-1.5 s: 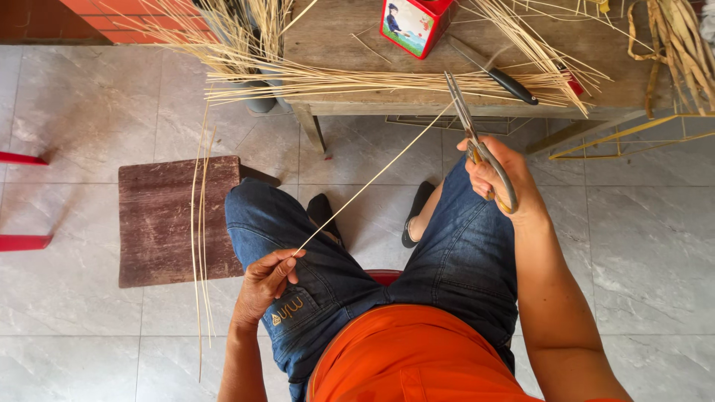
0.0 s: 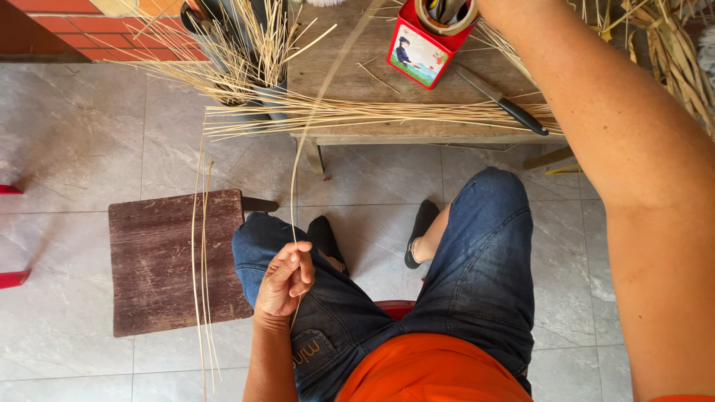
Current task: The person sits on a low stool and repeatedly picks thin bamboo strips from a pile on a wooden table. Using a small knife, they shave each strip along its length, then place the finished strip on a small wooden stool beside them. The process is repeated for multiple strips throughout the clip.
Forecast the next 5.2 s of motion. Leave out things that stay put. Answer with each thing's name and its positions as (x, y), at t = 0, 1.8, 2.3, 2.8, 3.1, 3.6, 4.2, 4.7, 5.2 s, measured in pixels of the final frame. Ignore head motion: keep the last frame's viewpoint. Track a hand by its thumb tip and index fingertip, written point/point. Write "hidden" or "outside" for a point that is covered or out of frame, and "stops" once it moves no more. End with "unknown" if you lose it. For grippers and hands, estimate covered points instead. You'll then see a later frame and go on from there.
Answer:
black-handled knife: (502, 100) (502, 100) (502, 100) (502, 100) (494, 92) (540, 98) (467, 242) (421, 265) (487, 222)
thin bamboo strip: (299, 151) (308, 139) (311, 143) (311, 146) (316, 153) (341, 191) (388, 214) (437, 226) (426, 248)
left hand: (292, 255)/(308, 247) (297, 251)/(312, 243) (299, 250)/(315, 242) (298, 252)/(314, 244) (299, 250)/(315, 243) (317, 266)/(329, 253) (348, 298)/(356, 282) (349, 325)/(357, 312) (328, 341)/(338, 326)

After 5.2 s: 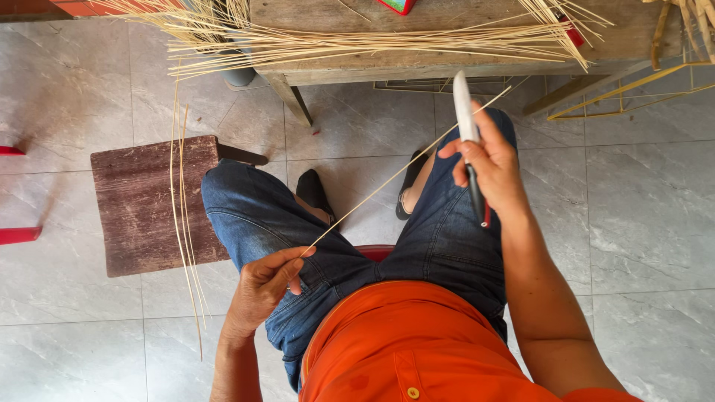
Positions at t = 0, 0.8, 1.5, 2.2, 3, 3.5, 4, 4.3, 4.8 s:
black-handled knife: (470, 151) (393, 206) (472, 164) (391, 213) (484, 165) (406, 202) (475, 147) (390, 218) (416, 189)
thin bamboo strip: (400, 172) (403, 134) (430, 146) (425, 134) (391, 149) (443, 120) (434, 133) (415, 122) (425, 127)
left hand: (299, 262)/(310, 250) (342, 219)/(351, 208) (328, 239)/(338, 228) (363, 207)/(372, 196) (340, 224)/(353, 215) (349, 223)/(362, 220) (342, 227)/(354, 226) (359, 204)/(367, 204) (347, 221)/(352, 214)
right hand: (465, 143)/(469, 102) (385, 205)/(372, 167) (464, 149)/(465, 113) (387, 216)/(370, 179) (477, 154)/(481, 112) (398, 208)/(385, 169) (476, 127)/(484, 85) (391, 217)/(377, 175) (413, 178)/(404, 144)

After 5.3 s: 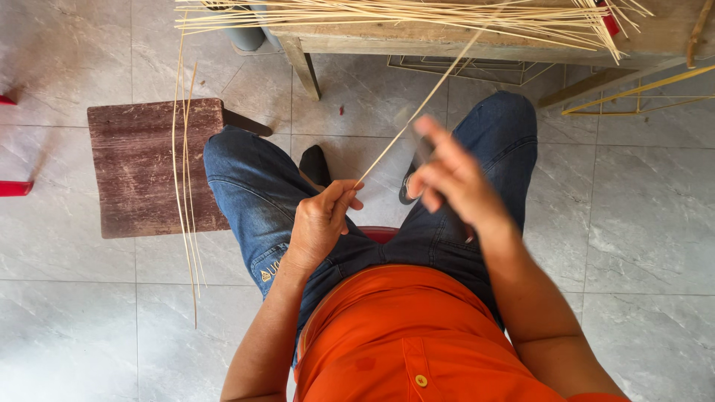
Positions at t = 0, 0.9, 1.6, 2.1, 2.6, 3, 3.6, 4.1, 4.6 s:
black-handled knife: (435, 173) (408, 193) (457, 145) (526, 111) (505, 121) (500, 124) (490, 129) (467, 129) (466, 124)
thin bamboo strip: (418, 112) (409, 113) (437, 119) (448, 113) (110, 207) (146, 180) (168, 137) stops
left hand: (354, 194)/(359, 184) (359, 197)/(372, 196) (322, 221)/(333, 222) (274, 232)/(285, 228) (152, 261)/(159, 250) (167, 289)/(175, 286) (177, 200)/(161, 187) (333, 18)/(340, 10) (347, 4)/(348, 5)
right hand: (425, 168)/(423, 121) (402, 192)/(391, 150) (448, 137)/(444, 103) (525, 93)/(528, 62) (504, 103)/(509, 79) (498, 103)/(499, 80) (489, 112)/(486, 79) (465, 110)/(454, 85) (461, 105)/(450, 81)

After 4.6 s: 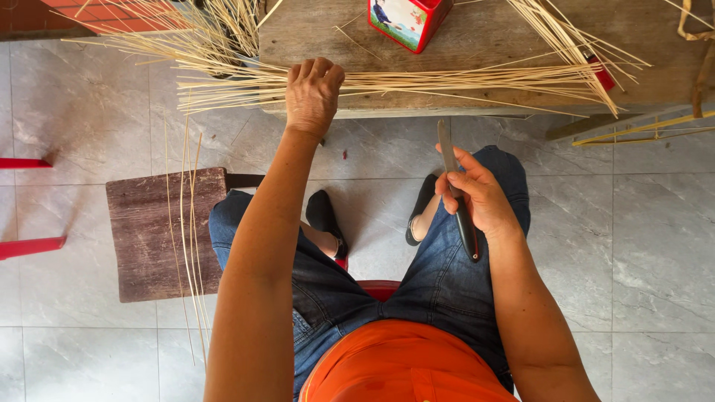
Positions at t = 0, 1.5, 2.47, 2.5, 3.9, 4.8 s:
black-handled knife: (457, 190) (457, 192) (414, 267) (420, 263) (439, 254) (421, 280)
thin bamboo strip: hidden (282, 150) (382, 241) (384, 241) (402, 232) (379, 255)
left hand: (337, 76)/(337, 77) (373, 72)/(374, 63) (341, 285)/(348, 273) (339, 286)/(347, 276) (333, 290)/(340, 282) (341, 284)/(349, 275)
right hand: (450, 173)/(439, 147) (452, 168)/(437, 149) (399, 250)/(390, 215) (404, 246)/(396, 210) (427, 242)/(420, 203) (409, 277)/(394, 232)

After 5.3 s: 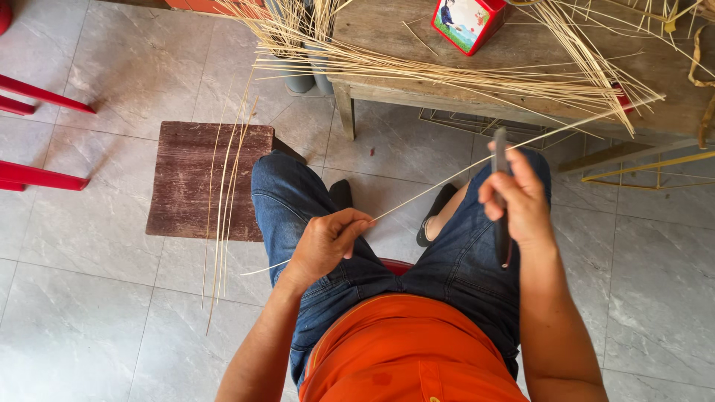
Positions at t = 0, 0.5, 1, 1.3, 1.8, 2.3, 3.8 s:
black-handled knife: (502, 195) (567, 194) (422, 259) (428, 231) (439, 217) (424, 225) (534, 163)
thin bamboo strip: (445, 181) (321, 166) (253, 130) (312, 181) (442, 163) (402, 186) (386, 207)
left hand: (368, 224)/(373, 223) (303, 195)/(315, 194) (227, 134)/(232, 131) (347, 176)/(343, 167) (398, 217)/(400, 200) (382, 202)/(389, 193) (352, 230)/(360, 228)
right hand: (496, 174)/(493, 145) (579, 161)/(588, 136) (412, 250)/(382, 222) (422, 211)/(402, 168) (434, 191)/(421, 161) (414, 205)/(406, 172) (535, 132)/(538, 109)

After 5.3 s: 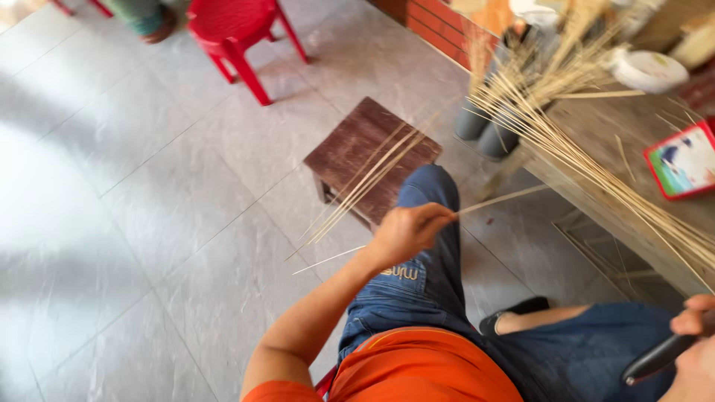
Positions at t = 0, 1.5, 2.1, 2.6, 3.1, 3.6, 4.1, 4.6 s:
black-handled knife: (681, 344) hidden (620, 294) (659, 320) (570, 284) (557, 280) (548, 276) (543, 270)
thin bamboo strip: (447, 216) (567, 238) (551, 245) (349, 169) (340, 140) (344, 147) (392, 120) (392, 120)
left hand: (446, 222)/(450, 217) (483, 244)/(491, 244) (470, 242)/(478, 237) (382, 166)/(387, 163) (342, 133)/(341, 129) (360, 152)/(348, 134) (417, 112)/(417, 96) (574, 145)/(579, 142)
right hand: outside (561, 281)/(570, 245) (632, 268)/(635, 244) (693, 295)/(707, 281) (586, 255)/(582, 242) (571, 251)/(566, 240) (561, 247)/(554, 236) (554, 240)/(546, 228)

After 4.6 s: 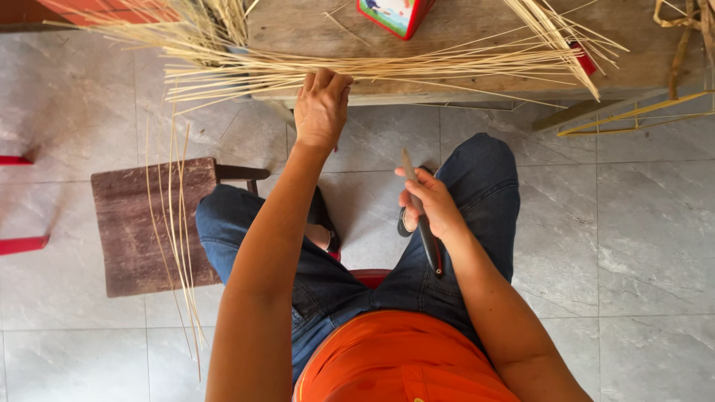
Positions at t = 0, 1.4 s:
black-handled knife: (421, 213) (421, 144)
left hand: (348, 87)/(349, 82) (375, 40)/(370, 40)
right hand: (408, 182)/(396, 172) (412, 116)/(412, 90)

